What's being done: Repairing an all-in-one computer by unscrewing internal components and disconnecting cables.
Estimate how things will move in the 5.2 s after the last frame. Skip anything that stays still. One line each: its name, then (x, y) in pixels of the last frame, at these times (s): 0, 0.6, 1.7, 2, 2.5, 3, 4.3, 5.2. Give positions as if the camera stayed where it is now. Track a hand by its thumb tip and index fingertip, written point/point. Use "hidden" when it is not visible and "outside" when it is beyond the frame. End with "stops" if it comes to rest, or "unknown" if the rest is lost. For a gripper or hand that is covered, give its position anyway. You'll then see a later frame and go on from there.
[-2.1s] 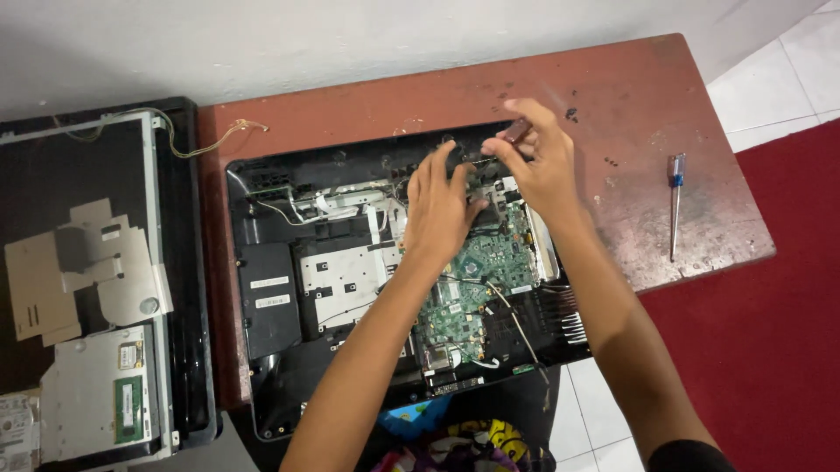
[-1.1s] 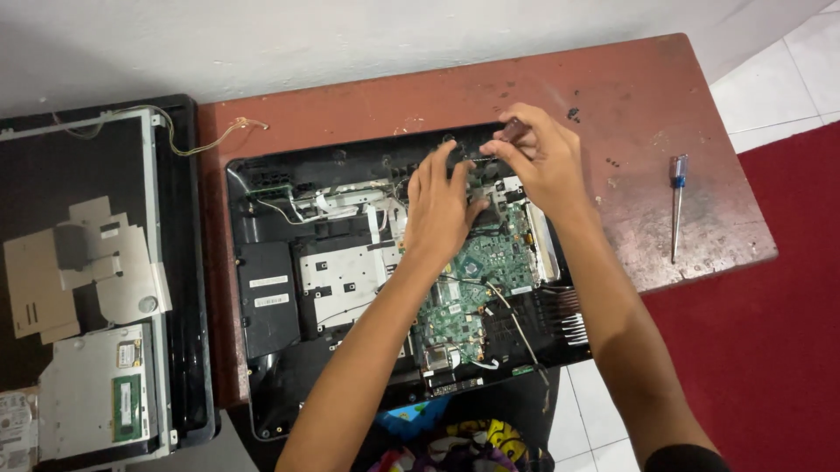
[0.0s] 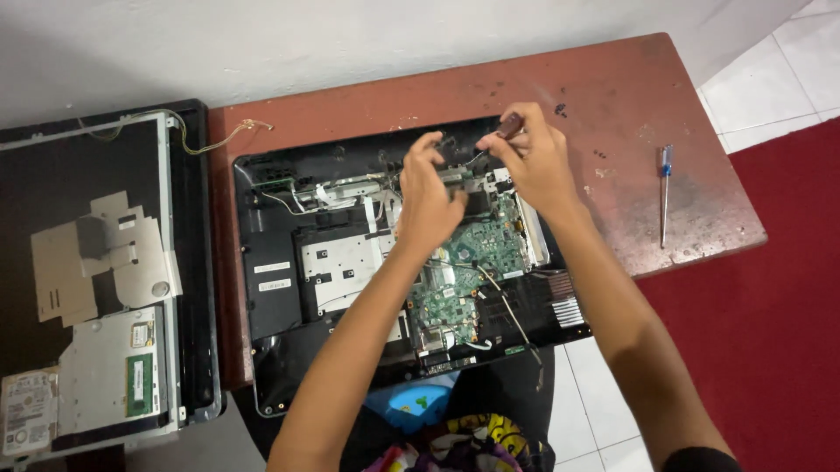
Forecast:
red-handled screwdriver: (495, 139) (607, 219) (585, 221) (587, 221) (588, 217) (572, 215) stops
left hand: (459, 194)/(443, 167) (346, 231)/(350, 210) (388, 336)/(337, 294) (386, 333)/(338, 291) (387, 328)/(338, 284) stops
right hand: (488, 136)/(506, 123) (606, 224)/(628, 225) (595, 222)/(599, 221) (598, 221)/(608, 218) (598, 217)/(606, 212) (564, 216)/(567, 197) (428, 211)/(430, 203) (449, 187)/(436, 175)

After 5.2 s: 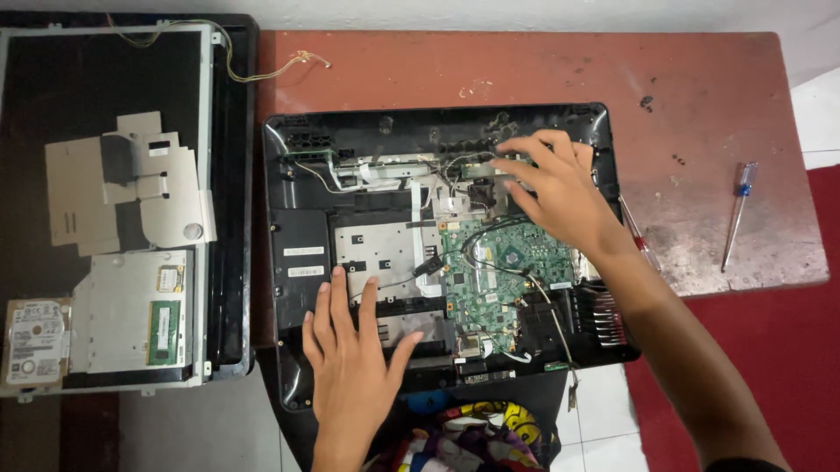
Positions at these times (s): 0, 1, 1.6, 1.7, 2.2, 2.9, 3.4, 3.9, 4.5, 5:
red-handled screwdriver: (637, 235) (637, 235) (637, 235) (637, 235) (637, 235) (642, 232) (659, 227) (644, 222) (652, 222) (656, 230)
thin grey antenna wire: (493, 155) (455, 161) (483, 153) (487, 154) (499, 156) stops
left hand: (418, 333)/(370, 282) (422, 335)/(376, 283) (424, 337)/(377, 283) (423, 337)/(377, 283) (424, 339)/(377, 283) (421, 324)/(369, 280) (422, 319)/(370, 279) stops
right hand: (506, 184)/(494, 168) (454, 169)/(451, 162) (483, 189)/(480, 159) (498, 194)/(494, 161) (678, 280)/(678, 269) (647, 239)/(654, 229) (663, 234)/(663, 231) (644, 231)/(650, 228) (644, 230)/(654, 223) (660, 230)/(663, 226)

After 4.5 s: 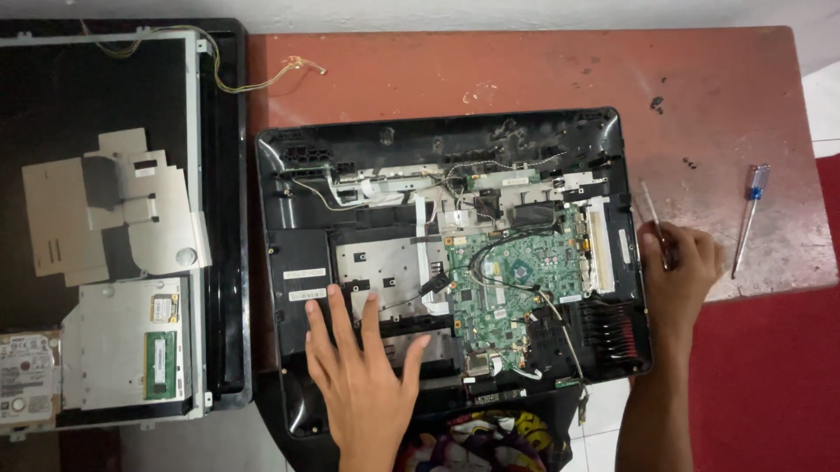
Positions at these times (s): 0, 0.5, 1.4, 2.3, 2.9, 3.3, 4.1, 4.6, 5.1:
small wireless card with white label: (164, 308) (164, 308) (164, 308) (164, 308) (164, 308) (164, 308) (179, 306) (215, 280) (646, 298)
left hand: (426, 339)/(372, 297) (424, 338)/(369, 292) (423, 336)/(368, 290) (425, 338)/(368, 292) (422, 337)/(365, 291) (425, 351)/(367, 304) (417, 343)/(376, 299) (431, 346)/(377, 296) (429, 350)/(402, 321)
right hand: (649, 236)/(660, 228) (666, 236)/(669, 231) (663, 237)/(660, 226) (659, 242)/(663, 225) (665, 225)/(676, 217) (512, 261)/(492, 223) (234, 291)/(167, 304) (239, 275)/(219, 276) (653, 305)/(652, 293)

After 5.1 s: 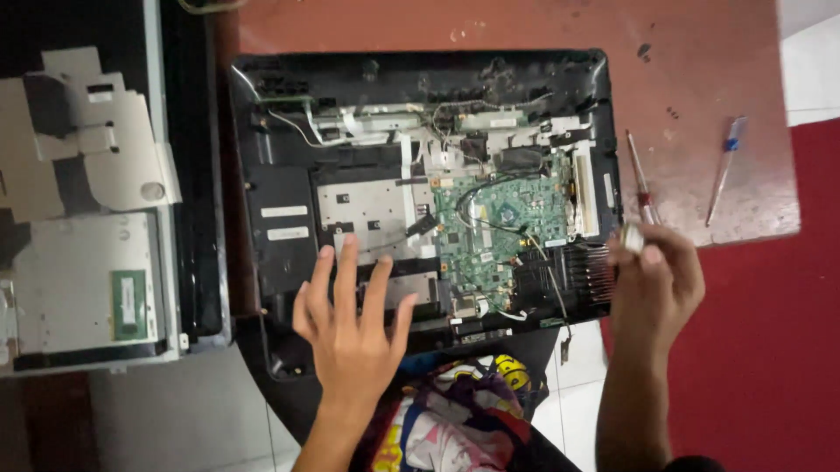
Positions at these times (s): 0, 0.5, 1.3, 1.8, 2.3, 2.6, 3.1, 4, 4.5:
small wireless card with white label: (631, 239) (525, 285) (483, 273) (476, 277) (473, 277) (473, 277) (472, 276) (476, 274) (480, 275)
left hand: (414, 292)/(386, 264) (482, 313)/(469, 277) (471, 316)/(477, 314) (464, 322)/(475, 311) (459, 318)/(469, 311) (456, 317)/(468, 310) (459, 317)/(468, 310) (452, 320)/(454, 274) (453, 320)/(458, 267)
right hand: (637, 246)/(637, 234) (524, 290)/(529, 274) (483, 278)/(484, 263) (476, 282)/(477, 267) (474, 282)/(473, 268) (475, 282)/(474, 267) (471, 281)/(472, 270) (482, 277)/(482, 266) (488, 271)/(498, 259)

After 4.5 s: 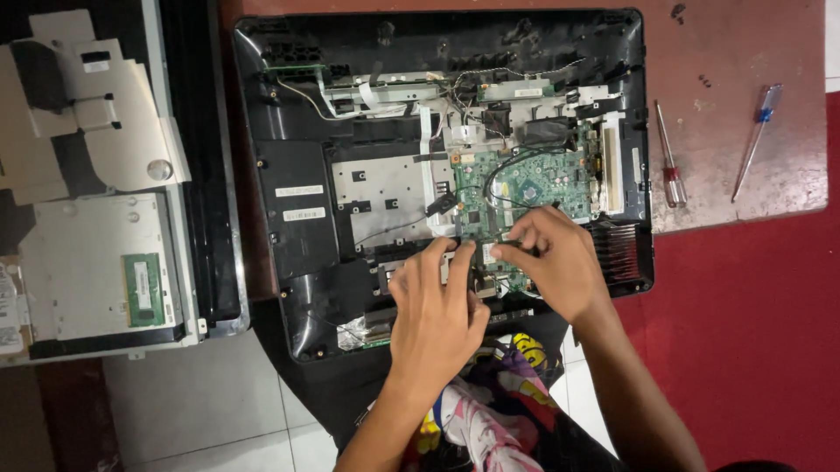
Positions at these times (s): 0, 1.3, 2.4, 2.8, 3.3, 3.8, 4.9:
left hand: (464, 300)/(471, 246) (465, 290)/(482, 248) (467, 288)/(478, 267) (468, 290)/(478, 272) (474, 288)/(476, 273) (476, 289)/(478, 266) (479, 296)/(502, 255)
right hand: (500, 249)/(510, 237) (500, 260)/(493, 239) (504, 255)/(499, 253) (504, 257)/(497, 255) (496, 262)/(499, 252) (507, 279)/(507, 252) (687, 232)/(681, 224)

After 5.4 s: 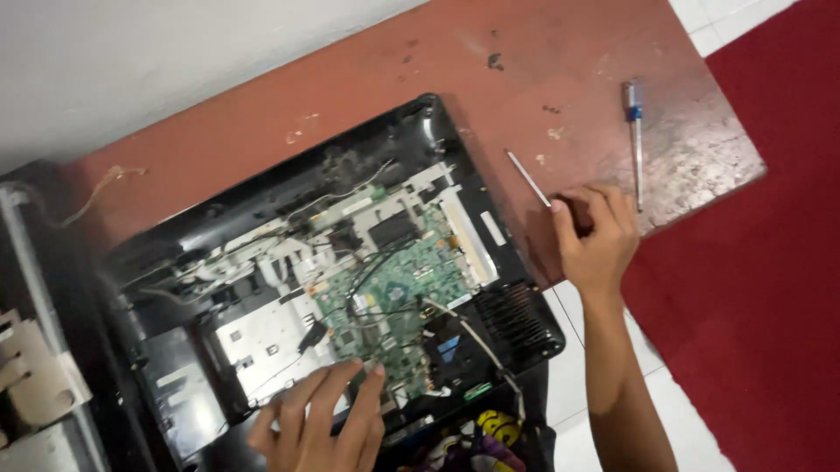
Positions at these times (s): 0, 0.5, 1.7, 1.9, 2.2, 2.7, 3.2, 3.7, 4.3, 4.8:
red-handled screwdriver: (545, 201) (542, 201) (541, 207) (542, 208) (541, 209) (559, 188) (516, 291) (449, 450) (448, 437) (456, 436)
tiny black screw: hidden hidden hidden (534, 118) (496, 174) (409, 302) outside outside outside outside
left hand: (376, 399)/(383, 372) (517, 135)/(524, 112) (522, 119)/(526, 113) (526, 112)/(530, 110) (523, 101)/(523, 102) (264, 339)/(262, 335) outside outside outside outside
right hand: (558, 200)/(562, 196) (546, 207)/(565, 193) (551, 205)/(567, 197) (554, 201)/(569, 198) (549, 204)/(565, 203) (567, 194)/(574, 201) (599, 305)/(627, 304) outside/(478, 443) (457, 457)/(473, 409) (463, 449)/(477, 398)

